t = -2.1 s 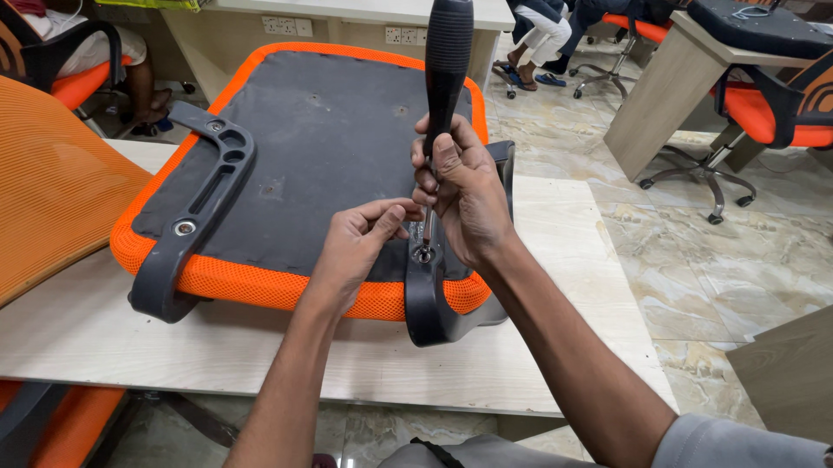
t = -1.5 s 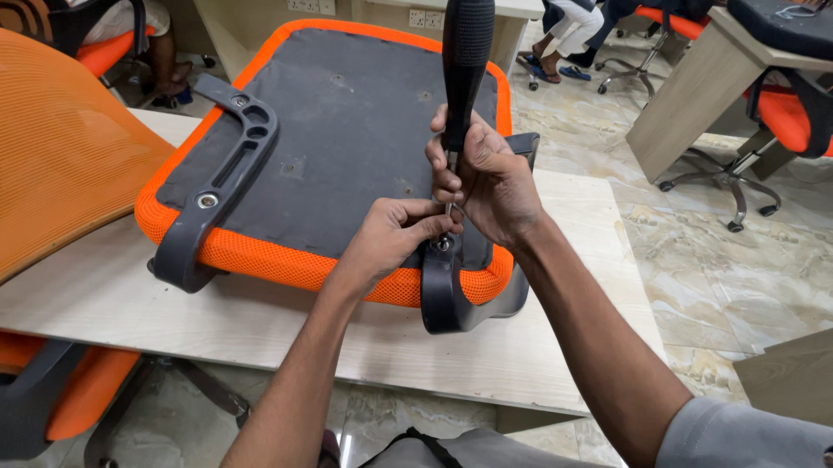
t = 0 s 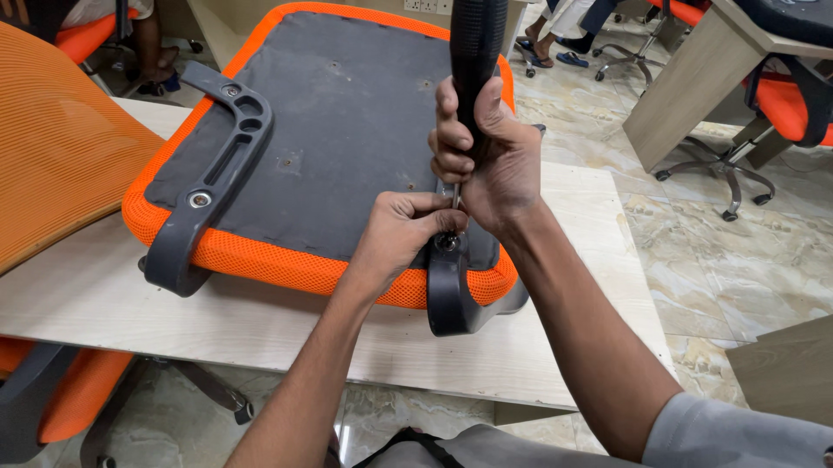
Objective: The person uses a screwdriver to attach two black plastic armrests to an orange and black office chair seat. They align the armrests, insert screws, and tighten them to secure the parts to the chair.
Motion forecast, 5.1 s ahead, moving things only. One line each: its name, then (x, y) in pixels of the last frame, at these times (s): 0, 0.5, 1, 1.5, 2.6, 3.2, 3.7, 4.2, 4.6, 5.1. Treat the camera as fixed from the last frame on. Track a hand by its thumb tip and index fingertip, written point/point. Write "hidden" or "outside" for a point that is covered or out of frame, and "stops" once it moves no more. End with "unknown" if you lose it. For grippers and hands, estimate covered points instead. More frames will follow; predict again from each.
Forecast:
black-handled screwdriver: (470, 101) (457, 102) (449, 103) (446, 123) (450, 111) (458, 97) (459, 104) (417, 124) (501, 101) (505, 173)
dark metal bolt: (450, 242) (450, 240) hidden hidden hidden hidden hidden hidden (449, 247) (432, 232)
left hand: (463, 216)/(468, 211) (463, 220)/(465, 215) (463, 222)/(465, 221) (462, 227)/(462, 225) (459, 221)/(459, 218) (458, 226)/(458, 230) (459, 239)/(461, 231) (459, 249)/(452, 243) (459, 233)/(447, 196) (433, 210)/(433, 202)
right hand: (506, 70)/(449, 108) (487, 68)/(451, 128) (469, 83)/(446, 136) (474, 140)/(442, 160) (481, 99)/(433, 133) (477, 107)/(440, 138) (482, 123)/(437, 154) (443, 104)/(420, 158) (517, 88)/(493, 116) (520, 167)/(495, 190)

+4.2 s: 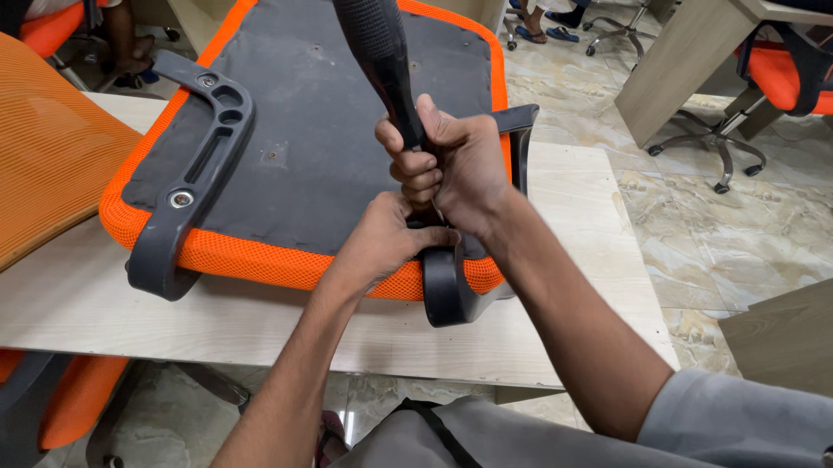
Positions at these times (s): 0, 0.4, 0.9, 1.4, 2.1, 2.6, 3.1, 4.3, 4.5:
black-handled screwdriver: (401, 110) (489, 82) (496, 159) (477, 171) (575, 222) (624, 262) (582, 329) outside (90, 437)
dark metal bolt: hidden (443, 236) (423, 219) (440, 182) (543, 228) (573, 267) (532, 332) hidden hidden
left hand: (452, 240)/(445, 234) (451, 223)/(438, 186) (424, 201)/(423, 192) (430, 162)/(417, 158) (549, 206)/(539, 198) (588, 253)/(576, 245) (555, 338)/(543, 323) outside outside
right hand: (427, 88)/(406, 147) (505, 67)/(481, 99) (512, 151)/(487, 176) (453, 185)/(462, 198) (554, 229)/(550, 240) (599, 266)/(598, 273) (564, 344)/(559, 345) outside (63, 449)/(93, 463)

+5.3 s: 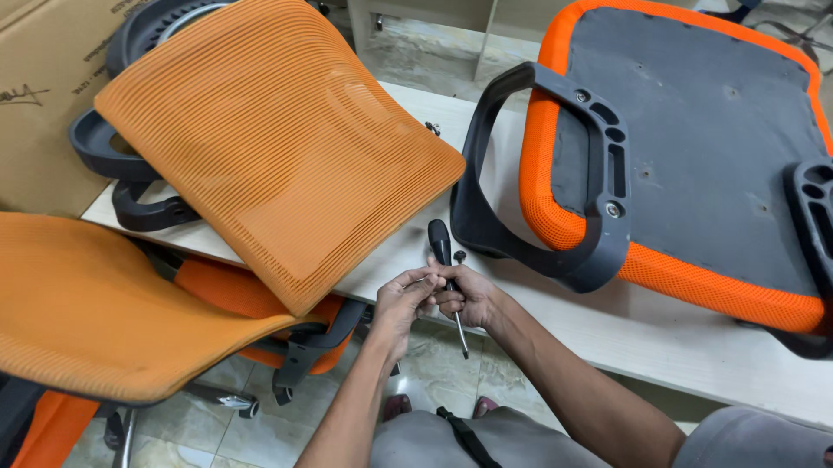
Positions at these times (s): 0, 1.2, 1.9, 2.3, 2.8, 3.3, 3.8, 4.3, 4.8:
black-handled screwdriver: (445, 264) (534, 312) outside outside outside outside outside outside outside
dark metal bolt: hidden (443, 254) (465, 248) (465, 248) (465, 248) hidden hidden hidden hidden
left hand: (435, 278)/(437, 275) (458, 266)/(455, 257) outside outside outside outside outside outside outside
right hand: (432, 260)/(436, 272) (516, 320)/(526, 337) outside outside outside outside outside outside outside

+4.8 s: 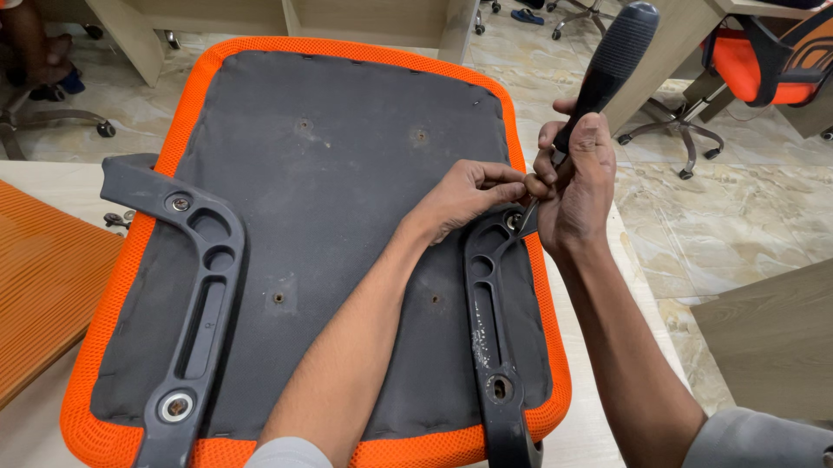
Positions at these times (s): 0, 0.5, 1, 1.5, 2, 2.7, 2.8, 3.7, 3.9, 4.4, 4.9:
black-handled screwdriver: (577, 124) (583, 125) (575, 116) (559, 118) (559, 115) (547, 102) (553, 98) (550, 94) (550, 93) (545, 87) (563, 107)
left hand: (523, 191)/(533, 186) (500, 215)/(528, 196) (507, 214)/(525, 194) (519, 212)/(527, 197) (521, 206)/(529, 195) (529, 202)/(532, 197) (527, 204)/(530, 196) (525, 201)/(527, 192) (531, 204)/(526, 196) (528, 187)/(529, 189) (526, 202)/(532, 194)
right hand: (595, 116)/(565, 109) (609, 118)/(572, 105) (593, 112)/(561, 101) (575, 117)/(548, 104) (573, 112)/(537, 130) (570, 94)/(537, 103) (560, 74)/(536, 87) (588, 59)/(535, 103) (604, 38)/(551, 115) (543, 86)/(529, 85) (539, 109)/(545, 100)

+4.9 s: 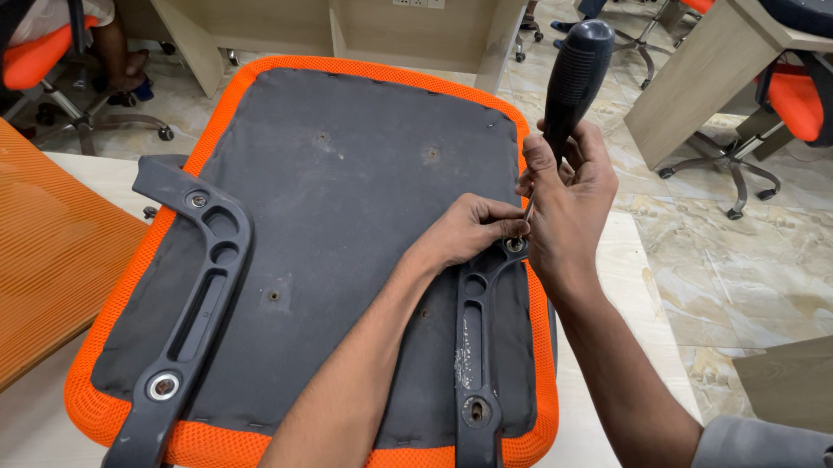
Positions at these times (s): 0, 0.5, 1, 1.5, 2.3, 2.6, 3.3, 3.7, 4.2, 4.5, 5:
black-handled screwdriver: (556, 137) (531, 141) (525, 137) (540, 124) (529, 126) (521, 141) (542, 136) (528, 137) (550, 127) stops
left hand: (526, 227)/(535, 219) (526, 225)/(531, 219) (508, 232)/(515, 231) (527, 227)/(528, 225) (521, 229)/(523, 221) (511, 235)/(516, 229) (528, 232)/(530, 222) (527, 226)/(531, 220) (525, 216)/(534, 210) (527, 216)/(539, 215) (529, 219)/(535, 220)
right hand: (531, 137)/(539, 130) (551, 132)/(517, 144) (541, 124)/(504, 137) (547, 122)/(530, 125) (523, 129)/(514, 119) (541, 140)/(504, 152) (548, 132)/(521, 132) (553, 135)/(507, 135) (573, 119)/(533, 113) (559, 127)/(531, 113) (543, 141)/(543, 105)

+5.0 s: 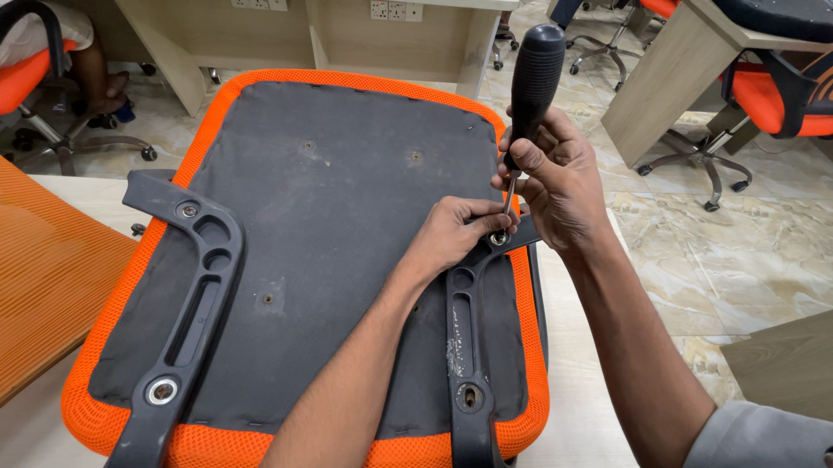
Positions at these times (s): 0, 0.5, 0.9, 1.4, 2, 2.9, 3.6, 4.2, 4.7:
black-handled screwdriver: (522, 134) (542, 137) (519, 128) (522, 151) (521, 152) (524, 125) (488, 150) (549, 141) (523, 154)
left hand: (509, 217)/(516, 218) (505, 221)/(511, 212) (506, 222)/(510, 219) (506, 226)/(511, 223) stops
right hand: (515, 142)/(514, 109) (559, 131)/(526, 147) (540, 117)/(511, 134) (548, 126)/(514, 169) (549, 147)/(521, 171) (538, 119)/(510, 128) (511, 137)/(473, 150) (577, 122)/(542, 143) (557, 144)/(512, 163)

